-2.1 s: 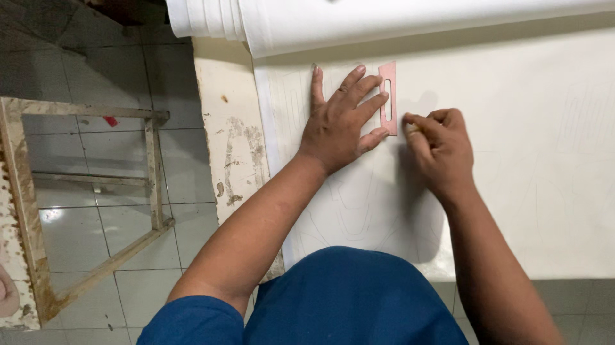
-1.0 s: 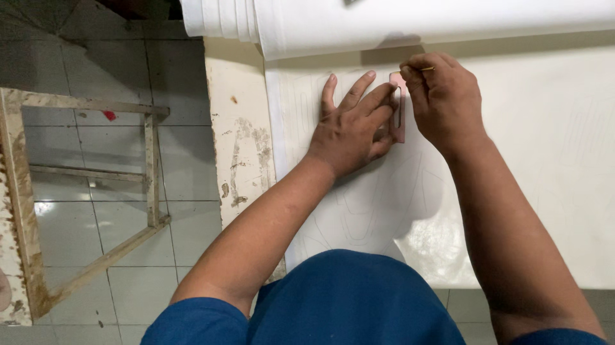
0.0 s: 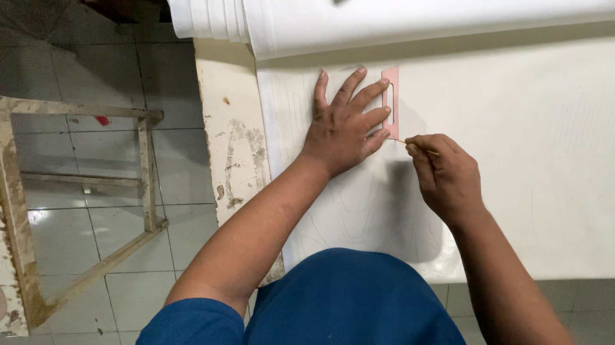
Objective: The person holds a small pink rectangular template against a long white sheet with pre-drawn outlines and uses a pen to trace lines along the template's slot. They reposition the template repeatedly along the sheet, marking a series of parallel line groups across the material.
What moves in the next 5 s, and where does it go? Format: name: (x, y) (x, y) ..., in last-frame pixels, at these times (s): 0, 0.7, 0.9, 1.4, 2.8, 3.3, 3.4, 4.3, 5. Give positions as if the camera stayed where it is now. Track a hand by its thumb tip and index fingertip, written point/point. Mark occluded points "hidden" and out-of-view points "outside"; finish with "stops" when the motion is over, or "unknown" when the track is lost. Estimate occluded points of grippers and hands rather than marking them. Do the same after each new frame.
pink slotted template: (390, 103) (390, 102) (391, 102) (390, 104) (388, 100) (387, 99) (395, 99) (403, 100) (403, 99)
thin yellow pen: (415, 146) (402, 138) (403, 138) (411, 96) (441, 138) (438, 143) (437, 142) (415, 121) (414, 123)
left hand: (389, 130)/(389, 114) (397, 149)/(388, 113) (399, 144)/(389, 112) (404, 134)/(395, 66) (398, 128)/(396, 59) (402, 126)/(403, 60) (407, 127)/(407, 62) (396, 109)/(410, 74) (410, 126)/(411, 83)
right hand: (410, 147)/(410, 144) (394, 134)/(398, 132) (395, 134)/(398, 131) (397, 80)/(399, 76) (439, 127)/(436, 103) (431, 129)/(433, 98) (429, 128)/(430, 97) (399, 122)/(399, 92) (399, 122)/(399, 94)

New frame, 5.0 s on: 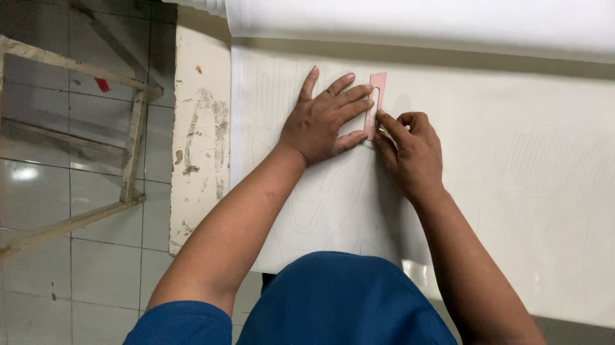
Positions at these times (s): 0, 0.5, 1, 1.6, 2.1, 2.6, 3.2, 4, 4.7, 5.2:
pink slotted template: (375, 105) (376, 107) (377, 107) (378, 106) (378, 107) (377, 105) (377, 107) (376, 108) (394, 112) (393, 112)
thin yellow pen: (381, 129) (392, 89) (389, 68) (396, 87) (385, 144) (382, 112) (384, 117) (439, 110) (401, 135) (400, 135)
left hand: (379, 132)/(384, 92) (377, 131)/(382, 95) (379, 125)/(376, 104) (374, 131)/(381, 104) (364, 128)/(371, 114) (382, 136)/(379, 93) (383, 136)/(382, 69) (383, 139)/(390, 76) (390, 139)/(399, 81) (389, 138)/(396, 83)
right hand: (368, 127)/(371, 99) (377, 72)/(380, 71) (363, 46)/(368, 42) (385, 80)/(388, 75) (390, 150)/(388, 144) (375, 110)/(375, 103) (379, 111)/(380, 108) (421, 96)/(416, 100) (392, 142)/(394, 110) (391, 141)/(392, 109)

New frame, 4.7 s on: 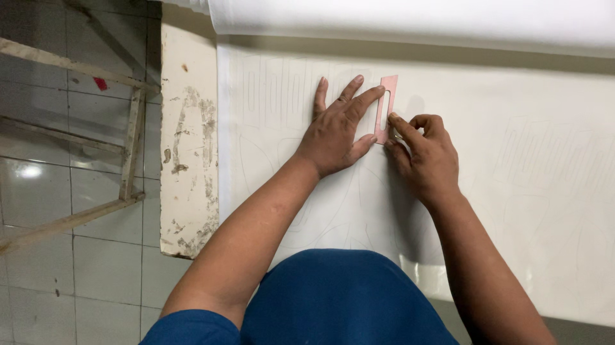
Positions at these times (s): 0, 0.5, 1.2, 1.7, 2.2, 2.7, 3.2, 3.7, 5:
thin yellow pen: (393, 132) (393, 132) (395, 133) (402, 103) (399, 71) (406, 81) (402, 149) (388, 146) (395, 93)
left hand: (383, 136)/(389, 77) (381, 135)/(387, 79) (387, 140)/(394, 105) (384, 136)/(390, 109) (389, 134)/(383, 121) (382, 131)/(387, 111) (374, 134)/(379, 122) (381, 151)/(381, 118) (394, 133)/(391, 80)
right hand: (384, 139)/(386, 107) (383, 138)/(384, 106) (386, 139)/(387, 108) (396, 94)/(398, 91) (381, 58)/(385, 54) (402, 78)/(404, 75) (403, 153)/(403, 149) (389, 148)/(388, 143) (390, 85)/(392, 83)

